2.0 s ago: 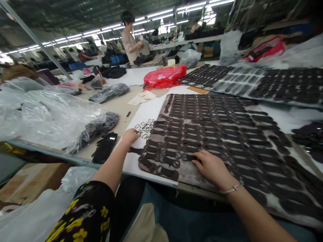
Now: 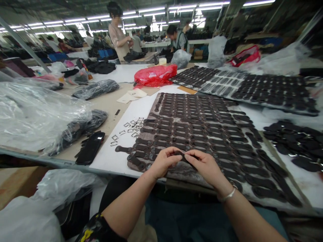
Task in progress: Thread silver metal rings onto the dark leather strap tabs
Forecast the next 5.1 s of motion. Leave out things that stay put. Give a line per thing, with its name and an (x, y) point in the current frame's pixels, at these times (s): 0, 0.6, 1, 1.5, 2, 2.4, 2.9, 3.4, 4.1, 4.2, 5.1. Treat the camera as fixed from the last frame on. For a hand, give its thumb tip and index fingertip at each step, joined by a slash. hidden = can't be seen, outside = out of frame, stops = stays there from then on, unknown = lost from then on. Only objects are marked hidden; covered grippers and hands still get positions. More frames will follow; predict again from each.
dark leather strap tab: (183, 155) (187, 164) (186, 159) (193, 153) (183, 157) (177, 158) (180, 154) (184, 156) (188, 161) (186, 162) (186, 155)
silver rectangular metal ring: hidden hidden hidden (169, 156) (165, 152) (170, 155) (178, 152) (184, 154) (190, 161) (188, 162) (181, 157)
left hand: (182, 158)/(183, 155) (186, 165)/(187, 158) (185, 158)/(185, 156) (168, 147)/(180, 141) (166, 148)/(168, 136) (171, 148)/(170, 138) (175, 149)/(180, 145) (184, 157)/(184, 147) (186, 159)/(186, 151) (187, 161)/(186, 155) (187, 159)/(182, 151)
right hand: (186, 156)/(184, 157) (185, 160)/(187, 166) (184, 165)/(178, 156) (192, 154)/(190, 148) (185, 161)/(180, 157) (180, 162)/(176, 158) (183, 158)/(178, 154) (184, 158)/(185, 149) (193, 166)/(195, 137) (192, 167)/(194, 137) (184, 162)/(195, 137)

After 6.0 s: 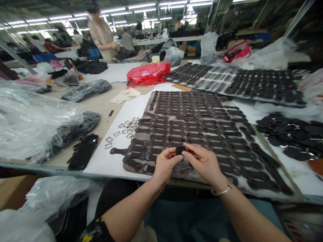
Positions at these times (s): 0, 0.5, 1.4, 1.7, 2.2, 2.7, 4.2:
dark leather strap tab: (180, 151) (180, 151) (181, 154) (181, 155) (184, 155) (183, 156) (184, 158)
left hand: (183, 157)/(180, 150) (184, 157)/(180, 151) (180, 154)/(181, 148) (180, 154)/(181, 150) (186, 158)/(190, 161) (186, 160)/(185, 168) (185, 159)/(188, 163)
right hand: (185, 153)/(183, 144) (186, 153)/(183, 147) (186, 153)/(182, 148) (185, 153)/(183, 150) (187, 152)/(184, 153) (186, 155)/(183, 155) (186, 155)/(183, 155)

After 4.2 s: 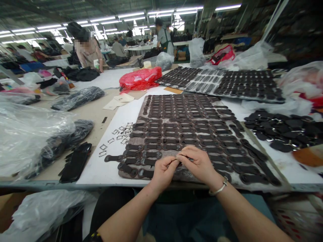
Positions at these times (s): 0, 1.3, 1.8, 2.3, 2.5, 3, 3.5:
dark leather strap tab: (178, 160) (171, 160) (176, 159) (178, 156) (182, 160) hidden hidden
left hand: (179, 161)/(182, 164) (170, 156)/(172, 158) (172, 158)/(174, 156) (176, 160)/(174, 165) (180, 164)/(179, 168) (172, 155)/(173, 154) (115, 142)/(117, 142)
right hand: (179, 156)/(176, 157) (172, 165)/(181, 168) (173, 164)/(181, 166) (178, 160)/(178, 159) (180, 162)/(182, 167) (267, 127)/(253, 131) (184, 159)/(183, 152)

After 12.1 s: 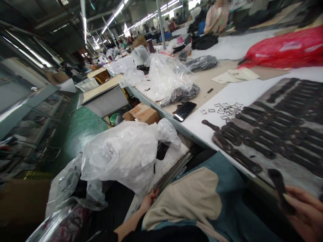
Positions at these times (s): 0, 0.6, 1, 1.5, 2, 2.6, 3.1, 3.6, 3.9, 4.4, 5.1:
dark leather strap tab: hidden hidden outside outside outside outside outside outside outside outside (319, 165)
silver rectangular metal ring: hidden hidden hidden hidden hidden hidden (315, 155) (315, 151) (319, 159) (322, 158) hidden

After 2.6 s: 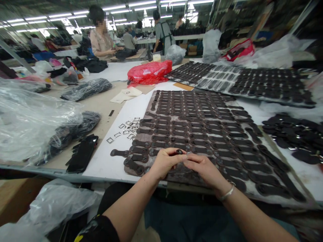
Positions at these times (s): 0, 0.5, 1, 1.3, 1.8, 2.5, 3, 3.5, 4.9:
dark leather strap tab: (182, 154) (191, 158) (193, 155) (187, 156) (184, 154) (180, 154) (181, 156) (182, 155) (188, 162)
silver rectangular metal ring: hidden (174, 152) (173, 148) (177, 152) (178, 150) hidden hidden hidden (188, 162)
left hand: (188, 156)/(186, 154) (169, 145)/(176, 139) (171, 151)/(171, 134) (175, 151)/(175, 139) (174, 148)/(180, 143) (177, 148)/(181, 144) (180, 148)/(184, 149) (182, 149)/(183, 149) (187, 161)/(187, 154)
right hand: (184, 162)/(179, 161) (191, 155)/(186, 156) (191, 158)/(188, 153) (187, 158)/(184, 153) (186, 158)/(181, 154) (187, 160)/(182, 156) (189, 160)/(183, 155) (189, 159)/(182, 153) (190, 163)/(191, 140)

